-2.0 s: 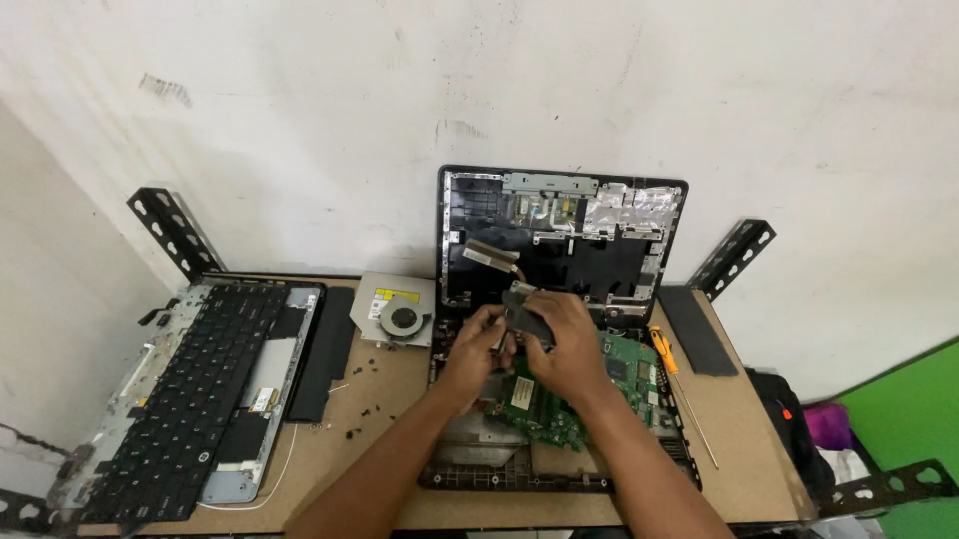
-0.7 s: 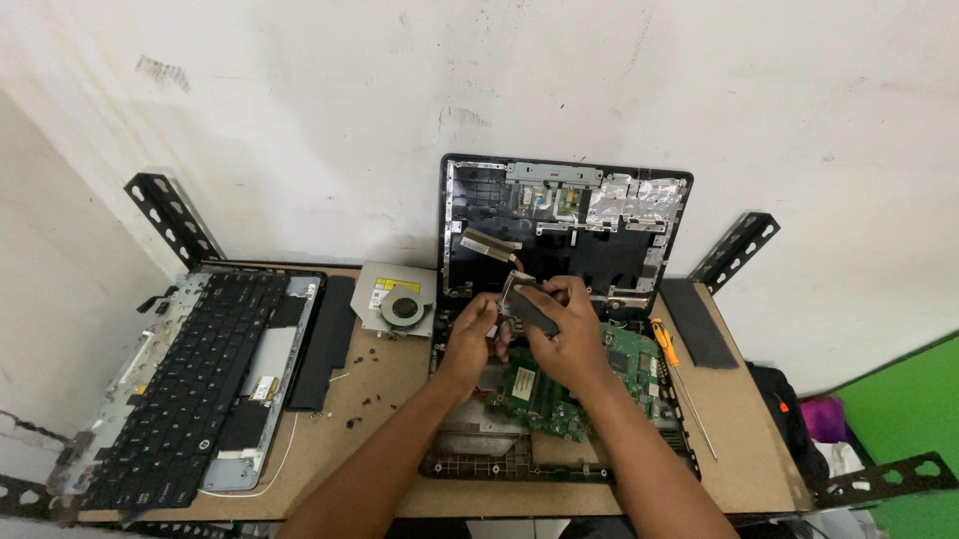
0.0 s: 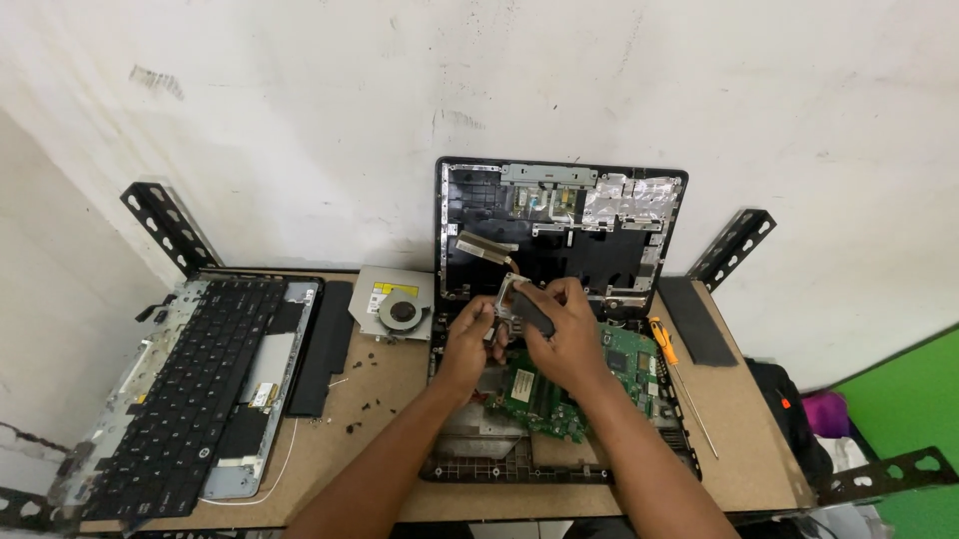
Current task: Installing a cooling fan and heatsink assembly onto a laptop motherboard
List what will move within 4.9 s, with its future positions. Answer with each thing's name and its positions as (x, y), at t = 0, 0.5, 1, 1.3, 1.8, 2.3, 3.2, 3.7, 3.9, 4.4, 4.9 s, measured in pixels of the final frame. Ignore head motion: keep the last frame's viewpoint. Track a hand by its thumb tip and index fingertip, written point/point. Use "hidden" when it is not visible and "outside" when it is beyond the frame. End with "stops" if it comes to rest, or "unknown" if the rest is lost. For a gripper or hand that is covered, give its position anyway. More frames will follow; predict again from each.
dark gray cleaning cloth: (530, 313) (532, 312) (527, 315) (525, 316) (536, 315) (529, 320) (555, 307) (554, 300) (543, 308) (544, 293) (565, 298)
right hand: (536, 308)/(517, 284) (536, 312)/(520, 282) (531, 312)/(513, 287) (529, 313)/(511, 288) (539, 307)/(522, 292) (531, 312)/(515, 299) (558, 302)/(541, 280) (549, 298)/(552, 289) (532, 311)/(554, 306) (550, 307)/(547, 281) (537, 301)/(574, 258)

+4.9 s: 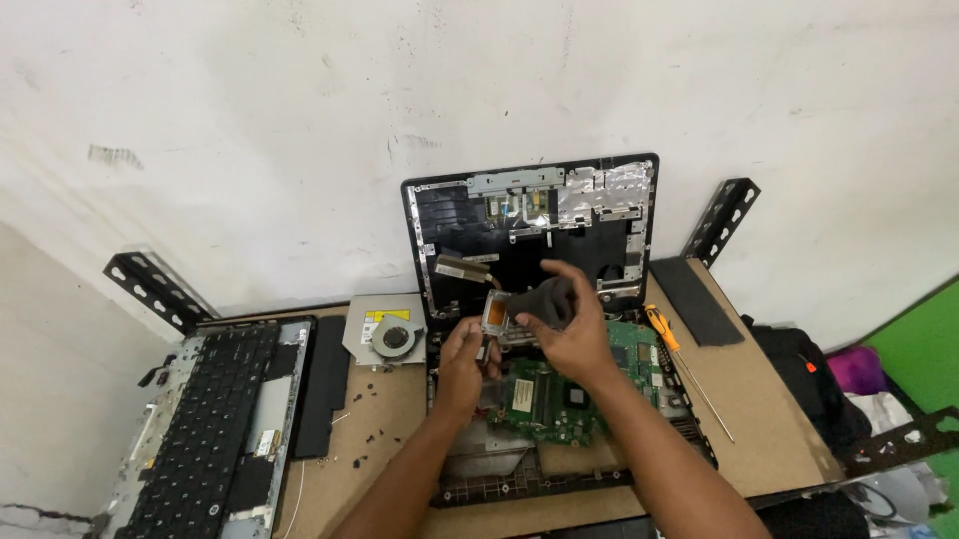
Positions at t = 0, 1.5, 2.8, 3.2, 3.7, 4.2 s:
copper heatsink with heat pipe: (496, 305) (507, 315) (500, 312) (502, 308) (496, 318) (467, 319)
dark gray cleaning cloth: (544, 302) (537, 310) (542, 309) (529, 324) (520, 376) (532, 357)
left hand: (474, 326)/(498, 318) (508, 344)/(518, 328) (500, 336)/(503, 314) (466, 322)/(505, 317) (508, 338)/(509, 299) (492, 319)/(487, 325)
right hand: (517, 309)/(547, 261) (520, 308)/(534, 303) (525, 307)/(539, 299) (510, 333)/(519, 318) (493, 374)/(501, 359) (503, 367)/(514, 347)

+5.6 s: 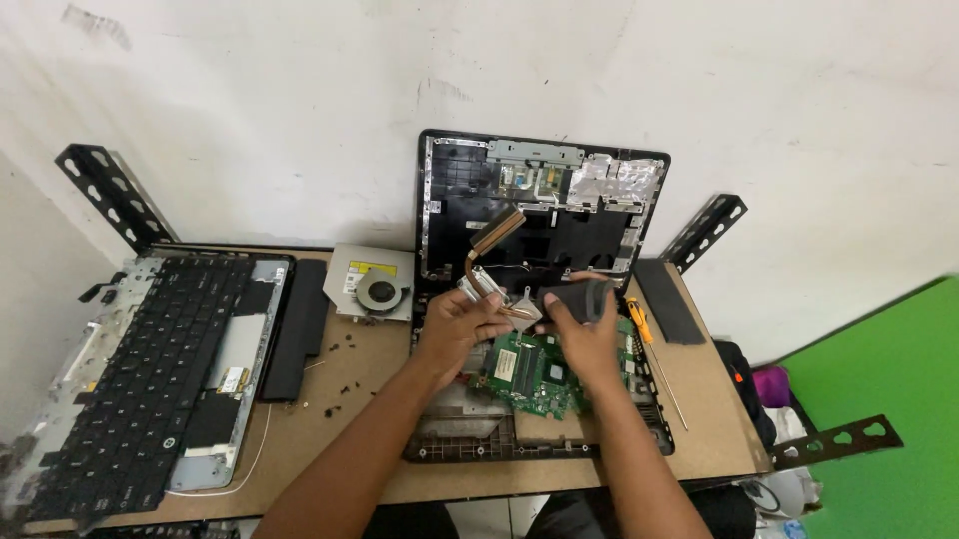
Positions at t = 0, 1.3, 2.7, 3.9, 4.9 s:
copper heatsink with heat pipe: (482, 279) (479, 280) (492, 287) (497, 294) (499, 285)
dark gray cleaning cloth: (577, 302) (567, 311) (577, 306) (571, 316) (601, 310)
right hand: (550, 297)/(572, 279) (534, 311)/(539, 300) (545, 294)/(551, 288) (533, 328)/(545, 307) (575, 300)/(593, 291)

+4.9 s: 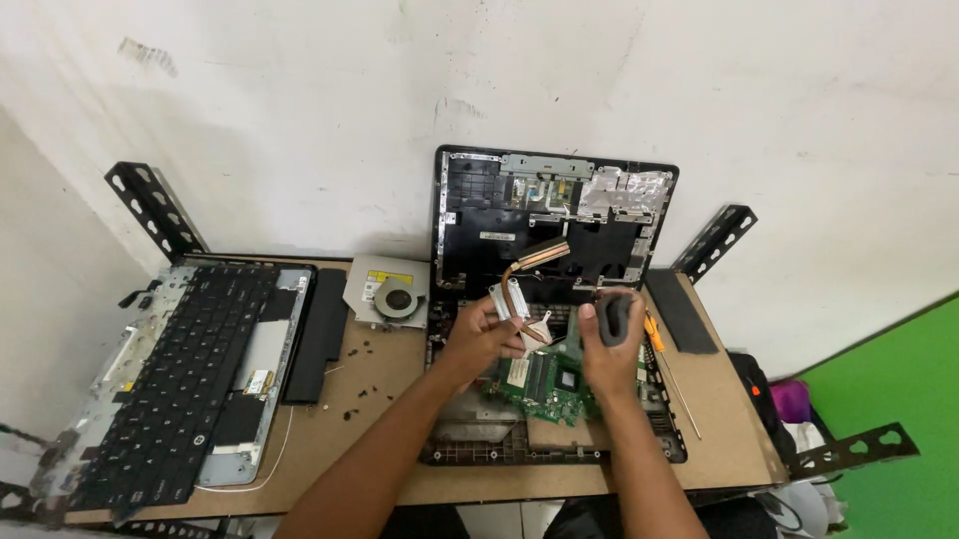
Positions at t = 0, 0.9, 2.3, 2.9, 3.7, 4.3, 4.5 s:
copper heatsink with heat pipe: (511, 293) (499, 295) (505, 298) (497, 297) (473, 297) (511, 312) (489, 296)
dark gray cleaning cloth: (611, 317) (545, 315) (556, 305) (540, 309) (584, 286) (558, 312) (556, 313)
left hand: (522, 320)/(521, 308) (524, 325)/(531, 310) (524, 322)/(535, 309) (520, 319)/(530, 315) (496, 307)/(504, 303) (458, 313)/(460, 328) (407, 312)/(411, 299)
right hand: (586, 308)/(603, 299) (533, 315)/(529, 316) (536, 312)/(541, 329) (524, 308)/(527, 317) (568, 278)/(572, 290) (541, 304)/(549, 314) (538, 301)/(546, 314)

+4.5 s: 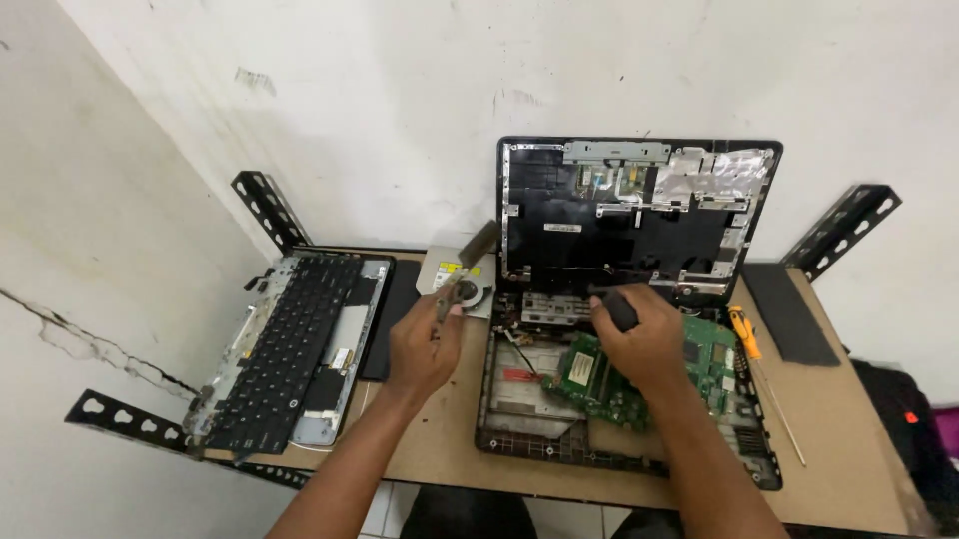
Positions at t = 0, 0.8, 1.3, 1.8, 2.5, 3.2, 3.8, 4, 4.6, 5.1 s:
copper heatsink with heat pipe: (448, 290) (422, 286) stops
silver laptop cooling fan: (468, 292) (468, 292) (468, 292) (468, 288) (567, 303) (573, 312) (577, 320) (595, 304) (593, 311) (584, 320)
dark gray cleaning cloth: (617, 308) (614, 309) (614, 308) (616, 308) (629, 291) (599, 296) (601, 300) (623, 293) (622, 299) (608, 309)
left hand: (460, 302)/(465, 290) (404, 316)/(413, 287) (454, 315)/(459, 285) (475, 306)/(481, 265) (573, 322)/(583, 261) (594, 332)/(577, 261) (592, 337)/(580, 268) (594, 338)/(577, 264) (595, 333)/(580, 279) (597, 340)/(586, 288)
right hand: (597, 294)/(605, 309) (598, 294)/(605, 306) (600, 295)/(603, 310) (602, 298)/(605, 306) (642, 285)/(630, 271) (586, 305)/(595, 284) (588, 310)/(606, 292) (611, 294)/(631, 281) (612, 300)/(623, 297) (593, 303)/(609, 300)

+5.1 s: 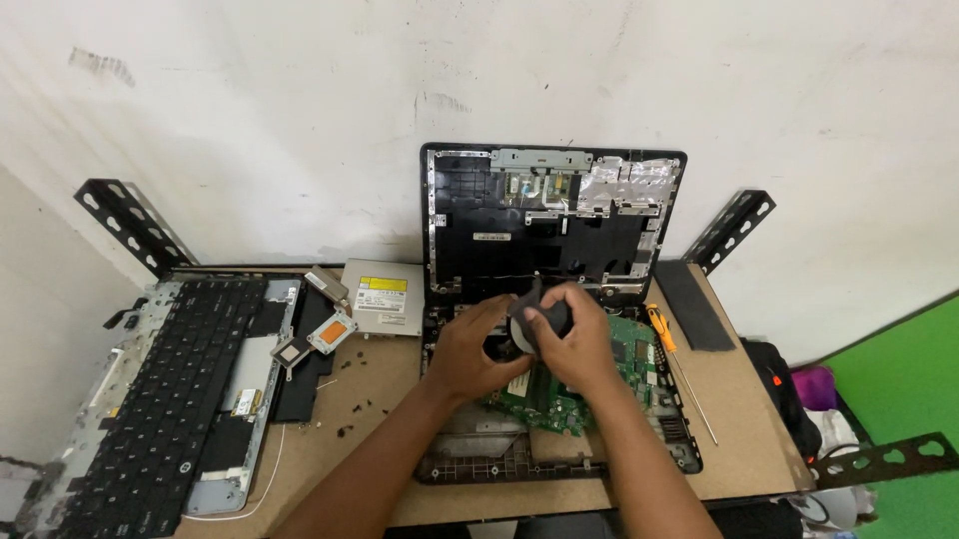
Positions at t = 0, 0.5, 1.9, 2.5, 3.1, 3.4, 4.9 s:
silver laptop cooling fan: (521, 329) (520, 326) (511, 321) (514, 319) (504, 317) (504, 324) (498, 309)
left hand: (536, 349)/(521, 297) (531, 348)/(517, 293) (510, 309)/(521, 299) (498, 315)/(513, 307) (484, 296)/(521, 308) (489, 303)/(524, 311) (481, 288)/(515, 299)
right hand: (529, 312)/(544, 307) (529, 309)/(541, 306) (516, 323)/(531, 295) (522, 321)/(531, 314) (528, 310)/(548, 294) (526, 306)/(535, 300) (552, 294)/(551, 302)

